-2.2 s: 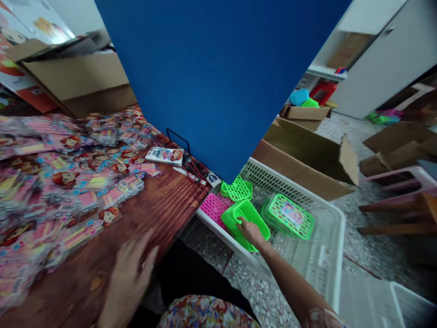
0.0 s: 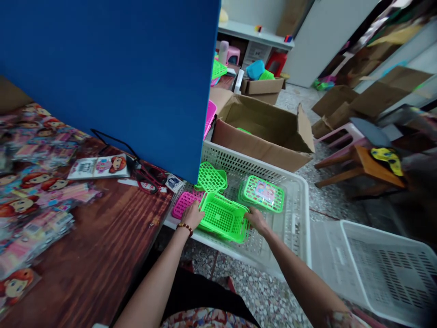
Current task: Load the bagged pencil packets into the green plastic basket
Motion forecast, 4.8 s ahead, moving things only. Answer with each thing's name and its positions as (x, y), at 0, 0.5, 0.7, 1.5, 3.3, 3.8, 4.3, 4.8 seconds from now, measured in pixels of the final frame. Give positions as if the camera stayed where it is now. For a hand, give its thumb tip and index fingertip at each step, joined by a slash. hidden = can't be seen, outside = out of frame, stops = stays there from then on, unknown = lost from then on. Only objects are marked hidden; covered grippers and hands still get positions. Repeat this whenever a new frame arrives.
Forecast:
green plastic basket: (223, 217) (227, 221) (229, 223) (232, 218) hidden hidden hidden hidden
left hand: (202, 211)/(199, 209) (205, 216)/(205, 216) (208, 220)/(207, 220) (210, 216)/(207, 212) unknown
right hand: (248, 215)/(245, 214) (244, 220)/(245, 220) (247, 223)/(248, 222) (255, 218)/(251, 218) outside outside (22, 326)/(39, 307) (10, 327)/outside

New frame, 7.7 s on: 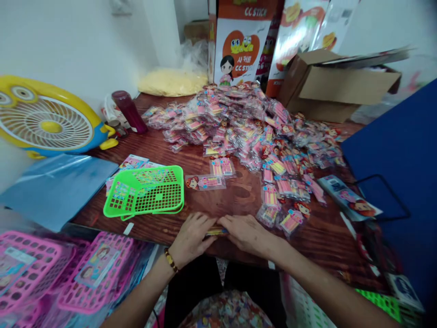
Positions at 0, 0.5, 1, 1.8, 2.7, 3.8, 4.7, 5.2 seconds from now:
bunch of bagged pencil packets: (215, 231) (219, 236) (223, 235) (223, 235) (224, 234) (222, 234) (215, 236) (224, 246)
bagged pencil packet: (268, 214) (268, 214) (268, 214) (268, 214) (268, 214) (268, 214) (268, 214) (244, 207)
bagged pencil packet: (205, 182) (210, 193) (212, 196) (212, 209) hidden hidden hidden hidden
bagged pencil packet: (227, 167) (227, 167) (240, 190) hidden hidden hidden hidden hidden
bagged pencil packet: (216, 168) (216, 168) (216, 168) (216, 168) (219, 191) hidden hidden hidden
bagged pencil packet: (293, 220) (293, 220) (293, 220) (293, 220) (293, 220) (300, 230) (254, 231) hidden
left hand: (215, 237)/(218, 220) (214, 241)/(218, 232) (214, 242)/(220, 235) (214, 242)/(220, 234) (214, 241)/(220, 234) (216, 243)/(219, 232) (209, 243)/(212, 233) (216, 250)/(222, 243)
right hand: (229, 235)/(221, 229) (220, 198)/(220, 199) (239, 194)/(229, 190) (207, 196)/(207, 198) (220, 188)/(216, 189) (299, 228)/(292, 219) (262, 242)/(253, 230) (250, 218)/(249, 203)

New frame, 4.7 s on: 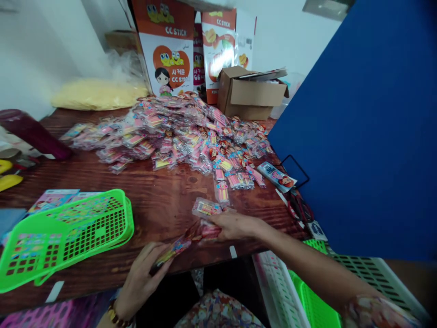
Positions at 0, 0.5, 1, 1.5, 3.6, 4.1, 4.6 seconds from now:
bunch of bagged pencil packets: (175, 250) (185, 256) (187, 254) (188, 250) (187, 241) (173, 239) (174, 241)
bagged pencil packet: (207, 209) (202, 210) (176, 234) (186, 238) hidden hidden hidden
left hand: (169, 261)/(170, 248) (177, 265)/(183, 254) (182, 255)/(180, 247) (192, 254)/(173, 226) (179, 249)/(181, 234) (168, 250)/(165, 237) (169, 249)/(167, 236)
right hand: (219, 237)/(212, 228) (208, 218)/(207, 204) (183, 237)/(177, 225) (198, 259)/(193, 235) (209, 183)/(219, 178) (185, 207)/(192, 189) (240, 187)/(235, 176)

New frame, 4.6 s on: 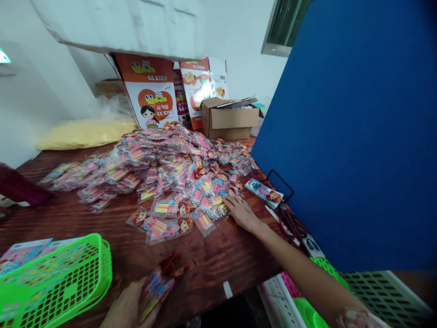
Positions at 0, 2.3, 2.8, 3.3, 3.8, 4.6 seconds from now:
bunch of bagged pencil packets: (160, 285) hidden (161, 286) (180, 295) (173, 295) (180, 282)
bagged pencil packet: (220, 208) (227, 205) (229, 226) (192, 234) (173, 279) hidden
bagged pencil packet: hidden hidden (215, 209) (215, 209) (215, 209) (216, 230)
right hand: (229, 209)/(223, 197) (236, 200)/(226, 196) (237, 217)/(233, 215) (198, 246)/(192, 233) (177, 278)/(172, 273) (225, 239)/(223, 224)

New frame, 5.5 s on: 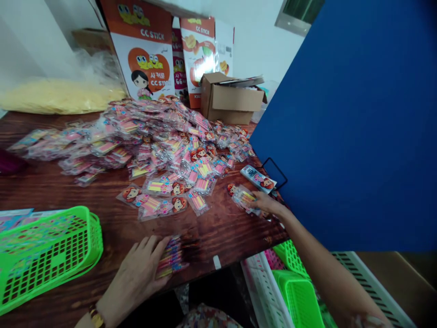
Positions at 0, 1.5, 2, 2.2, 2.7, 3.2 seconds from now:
bagged pencil packet: hidden (220, 180) (219, 181) (207, 174) (208, 174) (201, 196)
left hand: (159, 269)/(168, 241) (155, 274)/(167, 241) (156, 274)/(166, 242) (156, 274)/(168, 242) (158, 272)/(168, 240) (167, 279)/(170, 245)
right hand: (244, 209)/(242, 201) (228, 181)/(222, 177) (226, 182)/(218, 179) (217, 174)/(204, 170) (214, 174)/(208, 172) (202, 204)/(202, 195)

